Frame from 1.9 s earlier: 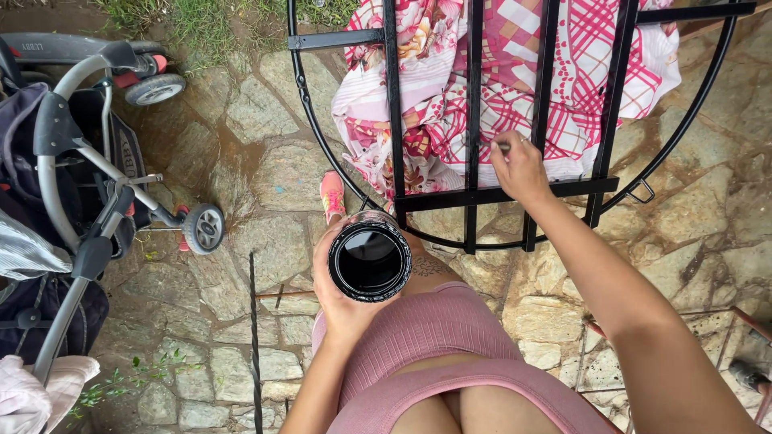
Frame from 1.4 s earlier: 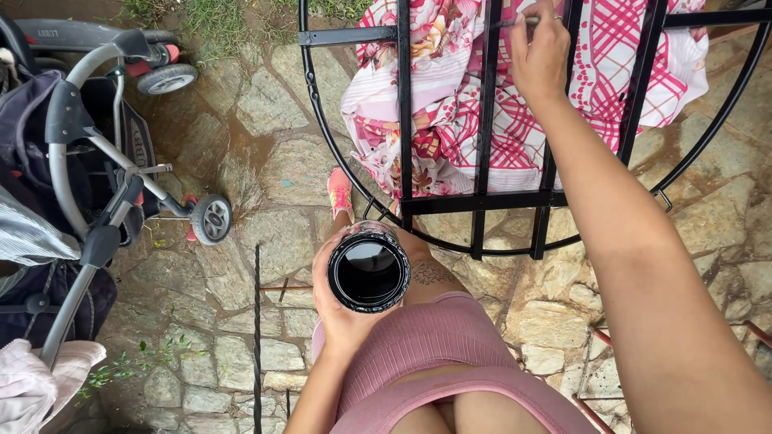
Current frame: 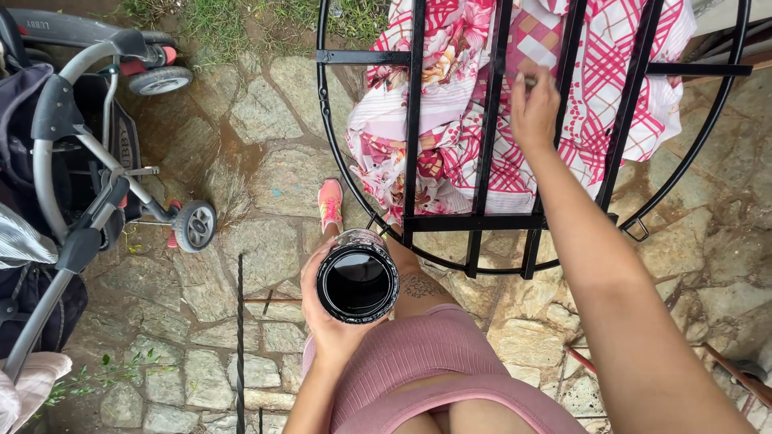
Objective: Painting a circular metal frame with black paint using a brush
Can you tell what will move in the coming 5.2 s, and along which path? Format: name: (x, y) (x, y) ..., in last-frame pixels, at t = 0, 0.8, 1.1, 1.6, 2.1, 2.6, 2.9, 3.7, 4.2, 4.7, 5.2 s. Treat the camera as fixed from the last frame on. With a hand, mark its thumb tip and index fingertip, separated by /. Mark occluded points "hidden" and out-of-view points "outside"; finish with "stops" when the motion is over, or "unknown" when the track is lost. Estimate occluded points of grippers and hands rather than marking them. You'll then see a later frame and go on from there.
open can of black paint: (357, 280) (361, 287) (362, 279) (360, 287) (369, 283) (339, 284) (324, 279) (341, 354) (348, 340) (411, 294) (419, 207)
small paintbrush: (521, 80) (521, 53) (506, 170) (527, 28) (503, 169) (521, 202) (517, 247) (384, 420) (428, 376) (475, 279) (489, 211)
left hand: (389, 300)/(326, 252) (392, 310)/(330, 261) (397, 303)/(329, 254) (394, 305)/(331, 259) (400, 306)/(335, 253) (356, 314)/(318, 241) (347, 314)/(311, 236) (348, 378)/(328, 308) (352, 361)/(324, 295) (410, 322)/(394, 252) (427, 249)/(406, 157)
right hand: (520, 72)/(520, 75) (527, 48)/(526, 50) (504, 169)/(506, 170) (537, 11)/(534, 17) (500, 172)/(499, 168) (551, 221)/(545, 217) (546, 274)/(538, 273) outside/(394, 420) (482, 388)/(464, 388) (504, 277)/(497, 282) (515, 212)/(501, 223)

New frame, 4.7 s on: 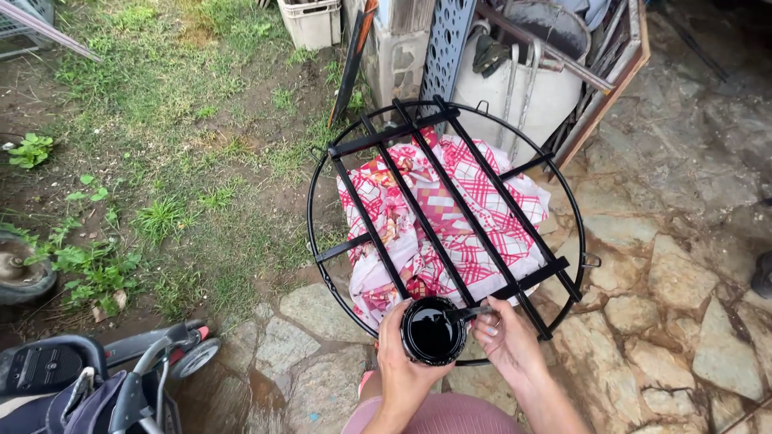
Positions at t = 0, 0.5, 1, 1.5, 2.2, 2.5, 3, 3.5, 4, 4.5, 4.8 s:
open can of black paint: (433, 330) (406, 275) (335, 190) (317, 174) (312, 162) (312, 161) (300, 161) (300, 158) (298, 161) (297, 157) (292, 165)
small paintbrush: (473, 312) (454, 271) (423, 185) (429, 206) (409, 159) (430, 202) (398, 151) (422, 185) (401, 145) (400, 153) (393, 138)
left hand: (448, 357)/(406, 304) (425, 297)/(386, 254) (342, 201)/(326, 175) (320, 183)/(309, 161) (317, 172)/(304, 151) (317, 169)/(306, 149) (305, 169)/(294, 150) (308, 168)/(293, 144) (306, 171)/(291, 148) (306, 168)/(291, 144) (298, 174)/(285, 154)
right hand: (487, 299)/(487, 305) (467, 262)/(465, 273) (441, 189)/(441, 187) (439, 210)/(436, 208) (422, 158)/(417, 158) (442, 201)/(439, 202) (407, 147)/(406, 150) (428, 180)/(428, 183) (411, 140)/(409, 143) (405, 146)/(408, 150) (403, 134)/(399, 136)

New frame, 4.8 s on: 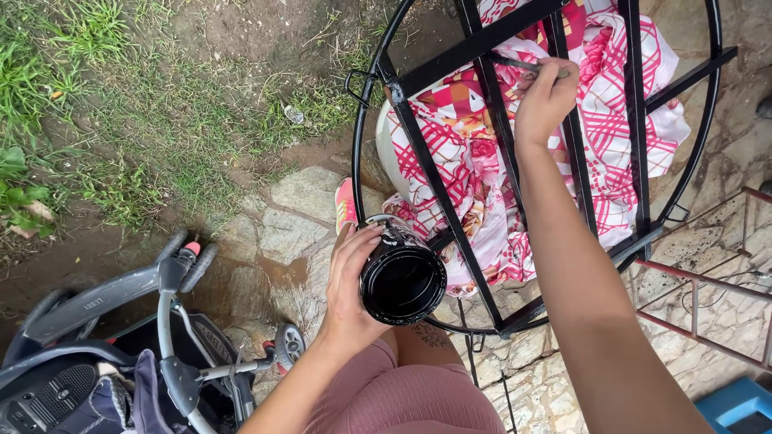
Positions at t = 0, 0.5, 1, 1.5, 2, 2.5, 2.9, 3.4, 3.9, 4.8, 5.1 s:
open can of black paint: (402, 278) (406, 278) (411, 278) (413, 275) (415, 270) (426, 277) (460, 301) (490, 373) outside outside outside
small paintbrush: (526, 66) (516, 65) (521, 68) (519, 64) (526, 94) (550, 199) (565, 257) (576, 304) (644, 360) outside outside
left hand: (417, 299)/(377, 244) (424, 301)/(382, 242) (428, 299)/(387, 241) (430, 299)/(387, 239) (434, 294)/(392, 234) (442, 297)/(404, 238) (471, 320)/(444, 262) (500, 397)/(477, 346) outside/(480, 433) outside outside/(302, 415)
right hand: (554, 66)/(542, 65) (542, 66)/(528, 62) (541, 73)/(536, 67) (540, 70)/(535, 63) (547, 96)/(540, 91) (564, 205)/(559, 201) (574, 260)/(569, 255) (586, 302)/(588, 302) (668, 382)/(664, 374) outside outside

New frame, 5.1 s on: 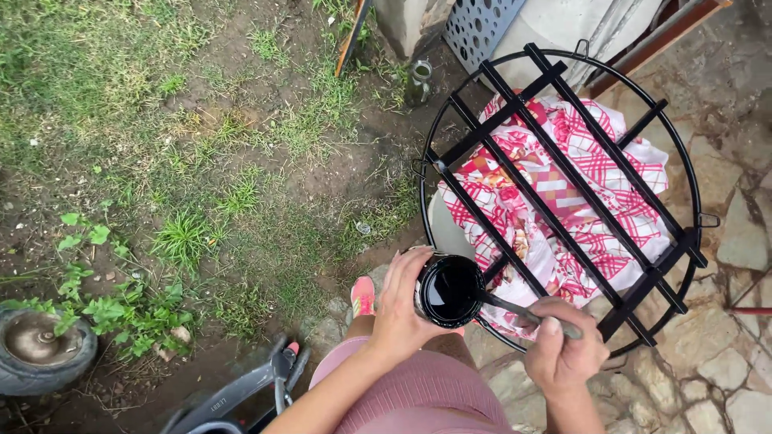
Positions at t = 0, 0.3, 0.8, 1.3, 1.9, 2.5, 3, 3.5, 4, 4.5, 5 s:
open can of black paint: (449, 291) (438, 272) (439, 266) (439, 251) (417, 187) (350, 85) (300, 95) (287, 93) (289, 96) stops
small paintbrush: (528, 313) (487, 286) (495, 274) (482, 249) (463, 189) (453, 99) (455, 122) (444, 107) (440, 109) (459, 126) (454, 120)
left hand: (468, 322)/(432, 256) (452, 299)/(421, 237) (453, 296)/(425, 231) (460, 281)/(417, 216) (439, 211)/(394, 158) (362, 114)/(334, 54) (314, 121)/(284, 68) (303, 118)/(272, 65) (304, 120)/(274, 69) (310, 120)/(281, 70) (309, 121)/(282, 70)
right hand: (556, 324)/(549, 311) (505, 284)/(499, 279) (541, 266)/(525, 270) (500, 238)/(501, 255) (503, 188)/(494, 189) (442, 125)/(442, 107) (442, 135)/(448, 128) (436, 122)/(437, 115) (435, 115)/(437, 108) (443, 139)/(450, 132) (443, 129)/(446, 124)

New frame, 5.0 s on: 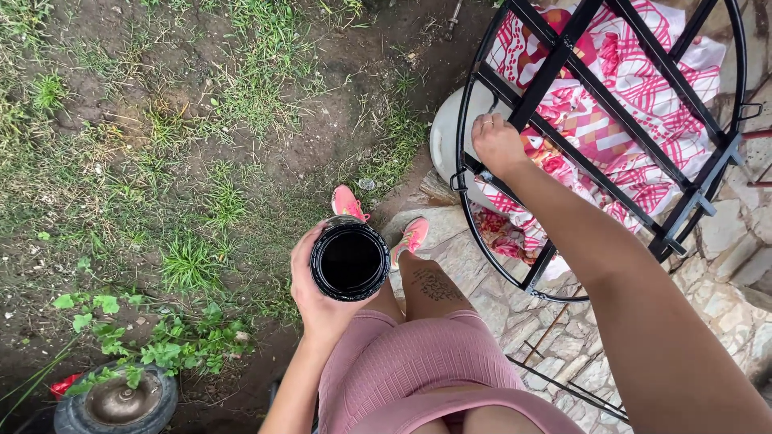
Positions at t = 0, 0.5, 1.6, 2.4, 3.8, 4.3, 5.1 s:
open can of black paint: (350, 259) (358, 258) (357, 235) (344, 232) (536, 259) (587, 286) (629, 294)
small paintbrush: (492, 112) (476, 101) (532, 67) (537, 67) (697, 286) (648, 290) (650, 271)
left hand: (378, 278)/(320, 234) (387, 279)/(329, 232) (385, 258)/(326, 205) (375, 255)/(310, 205) (540, 289)/(525, 226) (586, 306)/(586, 253) (620, 317)/(635, 263)
right hand: (481, 128)/(483, 119) (472, 97)/(475, 91) (529, 68)/(527, 74) (532, 66)/(535, 76) (757, 309)/(729, 291) (663, 291)/(652, 284) (690, 267)/(670, 276)

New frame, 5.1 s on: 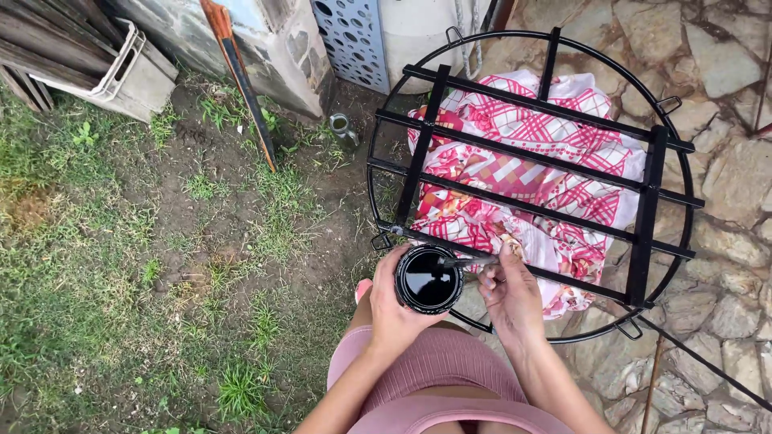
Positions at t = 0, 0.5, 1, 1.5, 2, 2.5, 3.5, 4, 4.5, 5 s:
open can of black paint: (428, 280) (395, 239) (308, 141) (285, 101) (228, 101) (198, 97) (227, 85) (232, 87) (232, 94) (209, 77)
small paintbrush: (475, 262) (452, 240) (337, 163) (325, 126) (394, 140) (382, 131) (396, 141) (366, 123) (420, 97) (377, 96)
left hand: (445, 306)/(405, 250) (409, 265)/(374, 213) (320, 169)/(292, 112) (297, 128)/(277, 71) (247, 129)/(215, 74) (221, 122)/(183, 77) (245, 112)/(213, 60) (249, 117)/(216, 60) (249, 120)/(220, 69) (231, 101)/(198, 52)
right hand: (506, 248)/(497, 262) (486, 238)/(480, 240) (343, 182)/(350, 175) (322, 136)/(328, 133) (384, 151)/(384, 152) (377, 145)/(376, 142) (385, 147)/(389, 149) (360, 129)/(362, 132) (416, 96)/(417, 103) (372, 92)/(376, 98)

